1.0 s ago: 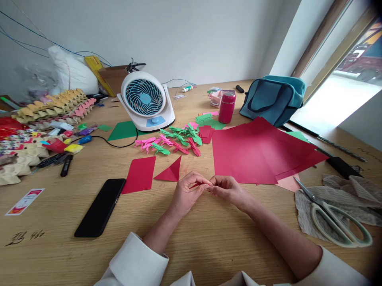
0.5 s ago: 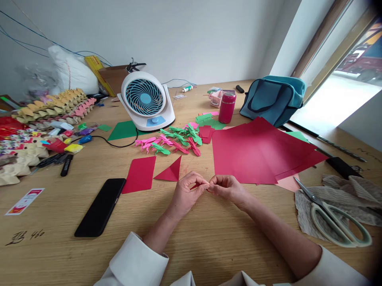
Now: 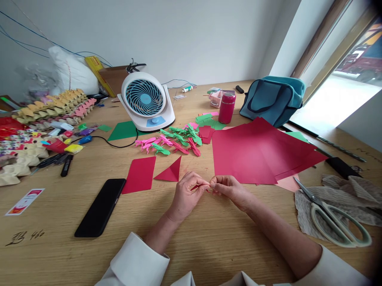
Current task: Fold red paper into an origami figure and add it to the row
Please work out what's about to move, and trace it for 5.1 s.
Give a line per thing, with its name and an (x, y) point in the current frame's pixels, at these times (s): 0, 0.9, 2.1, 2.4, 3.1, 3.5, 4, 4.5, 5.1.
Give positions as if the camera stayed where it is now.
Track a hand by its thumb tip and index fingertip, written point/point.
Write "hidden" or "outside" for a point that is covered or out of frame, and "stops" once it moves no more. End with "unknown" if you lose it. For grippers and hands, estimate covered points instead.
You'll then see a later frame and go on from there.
left hand: (208, 185)/(208, 187) (207, 183)/(207, 186) (209, 183)/(208, 189) (207, 182)/(210, 180) (205, 182)/(204, 188) (207, 182)/(205, 185) (202, 180)/(208, 176) (208, 188)/(210, 186) (206, 180)/(205, 184)
right hand: (209, 185)/(212, 191) (210, 183)/(211, 185) (204, 190)/(206, 193) (206, 187)/(209, 191) (206, 187)/(208, 189) (206, 186)/(208, 188) (208, 183)/(209, 186) (211, 185)/(213, 181) (213, 179)/(210, 176)

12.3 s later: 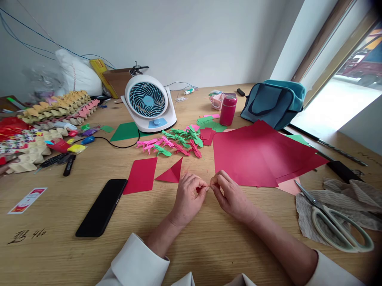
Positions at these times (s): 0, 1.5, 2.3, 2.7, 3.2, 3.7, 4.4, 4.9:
left hand: (207, 185)/(206, 190) (211, 187)/(209, 184) (208, 187)/(207, 188) (199, 186)/(200, 189) (198, 194)/(203, 192) (198, 197)/(204, 191) (195, 205)/(205, 193) (201, 205)/(209, 189)
right hand: (214, 185)/(212, 190) (210, 184)/(211, 182) (211, 184)/(212, 187) (213, 189)/(213, 192) (218, 181)/(216, 184) (220, 190)/(213, 189) (217, 196)/(214, 193) (218, 196)/(213, 192)

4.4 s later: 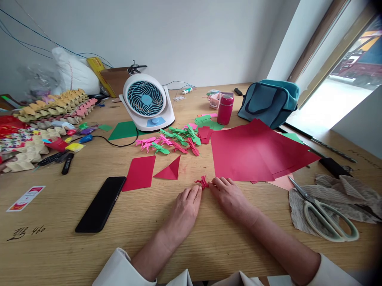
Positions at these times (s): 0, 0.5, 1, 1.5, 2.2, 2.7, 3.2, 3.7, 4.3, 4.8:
left hand: (193, 201)/(203, 189) (198, 201)/(206, 186) (200, 201)/(208, 187) (200, 201)/(208, 185) (208, 204)/(208, 184) (212, 209)/(209, 184) (205, 203)/(203, 180) (189, 193)/(194, 190) stops
right hand: (214, 193)/(211, 189) (214, 192)/(211, 188) (214, 192)/(210, 189) (214, 191)/(210, 189) (213, 196)/(209, 188) (210, 198)/(206, 189) (218, 188)/(211, 187) (219, 181)/(215, 184) (199, 186)/(208, 181) (202, 182)/(207, 183)

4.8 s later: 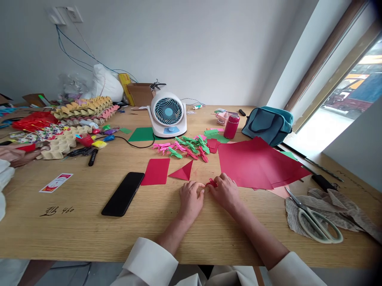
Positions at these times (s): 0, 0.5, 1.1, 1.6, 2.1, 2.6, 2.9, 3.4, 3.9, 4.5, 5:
small red origami figure: (212, 183) (212, 172) (208, 166) stops
left hand: (201, 191)/(204, 188) (198, 187)/(202, 185) (198, 188)/(204, 186) (197, 190)/(202, 189) (189, 175)/(194, 173) (191, 181)/(197, 178) (190, 178)/(195, 175) (186, 173)/(190, 167) (189, 171)/(189, 163) (195, 175)/(196, 167) (198, 167)/(196, 173)
right hand: (210, 184)/(215, 186) (210, 172)/(214, 174) (215, 168)/(217, 166) (218, 173)/(217, 174) (219, 174)/(218, 174) (219, 174)/(218, 175) (218, 173)/(217, 175) (213, 175)/(212, 178) (212, 178)/(210, 182) (218, 173)/(215, 175) (215, 176)/(212, 177)

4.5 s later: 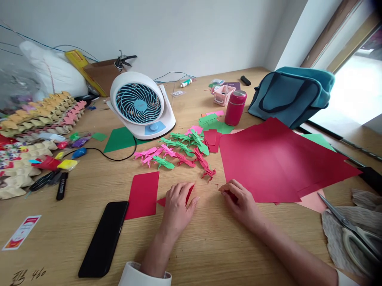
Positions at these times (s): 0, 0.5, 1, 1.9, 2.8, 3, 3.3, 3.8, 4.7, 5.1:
red folded paper triangle: (182, 195) (185, 206) (208, 215) (219, 202) (221, 205) (219, 204) (214, 208) (216, 207) (220, 205) (222, 203)
left hand: (194, 195)/(194, 184) (195, 192)/(194, 201) (199, 189)/(203, 197) (214, 199)/(209, 187) (216, 200)/(220, 202) (214, 198)/(217, 199) (216, 201)/(215, 201) (215, 201)/(218, 197) (214, 201)/(216, 204) (215, 202)/(215, 204)
right hand: (225, 192)/(221, 195) (222, 201)/(218, 201) (209, 225)/(205, 219) (222, 201)/(223, 201) (226, 207)/(220, 206) (226, 207)/(219, 205) (218, 219)/(214, 207) (222, 207)/(218, 201) (221, 203)/(219, 205) (224, 198)/(225, 199)

